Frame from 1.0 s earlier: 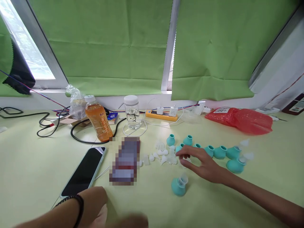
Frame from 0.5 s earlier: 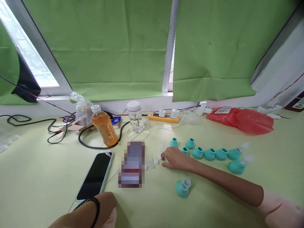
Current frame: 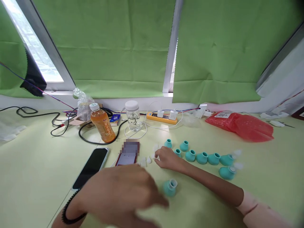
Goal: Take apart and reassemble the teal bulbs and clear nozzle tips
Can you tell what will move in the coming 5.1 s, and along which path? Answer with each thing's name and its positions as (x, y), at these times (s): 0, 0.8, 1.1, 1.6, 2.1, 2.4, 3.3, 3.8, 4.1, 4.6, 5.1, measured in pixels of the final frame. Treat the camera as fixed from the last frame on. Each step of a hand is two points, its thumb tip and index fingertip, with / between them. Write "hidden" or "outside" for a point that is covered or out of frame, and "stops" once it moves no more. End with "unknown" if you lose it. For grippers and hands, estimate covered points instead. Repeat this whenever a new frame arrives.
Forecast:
teal bulb with clear collar: (170, 187) (161, 179) (161, 188) (158, 183) (157, 176) (157, 176) (156, 172) (154, 172) (152, 175) (154, 176) (156, 178)
clear nozzle tip: (157, 158) (172, 180) (170, 177) (170, 175) (171, 169) (178, 168) (179, 178) hidden hidden hidden hidden
clear nozzle tip: hidden hidden hidden hidden hidden hidden hidden hidden hidden (166, 157) (167, 170)
right hand: (158, 158)/(157, 157) (174, 176)/(172, 172) (171, 176)/(168, 173) (172, 173)/(169, 171) (175, 171)/(170, 168) (181, 167)/(177, 163) (176, 162)/(180, 150) (175, 166)/(173, 159) (169, 166)/(160, 161) (168, 162)/(164, 161) (170, 172)/(169, 168)

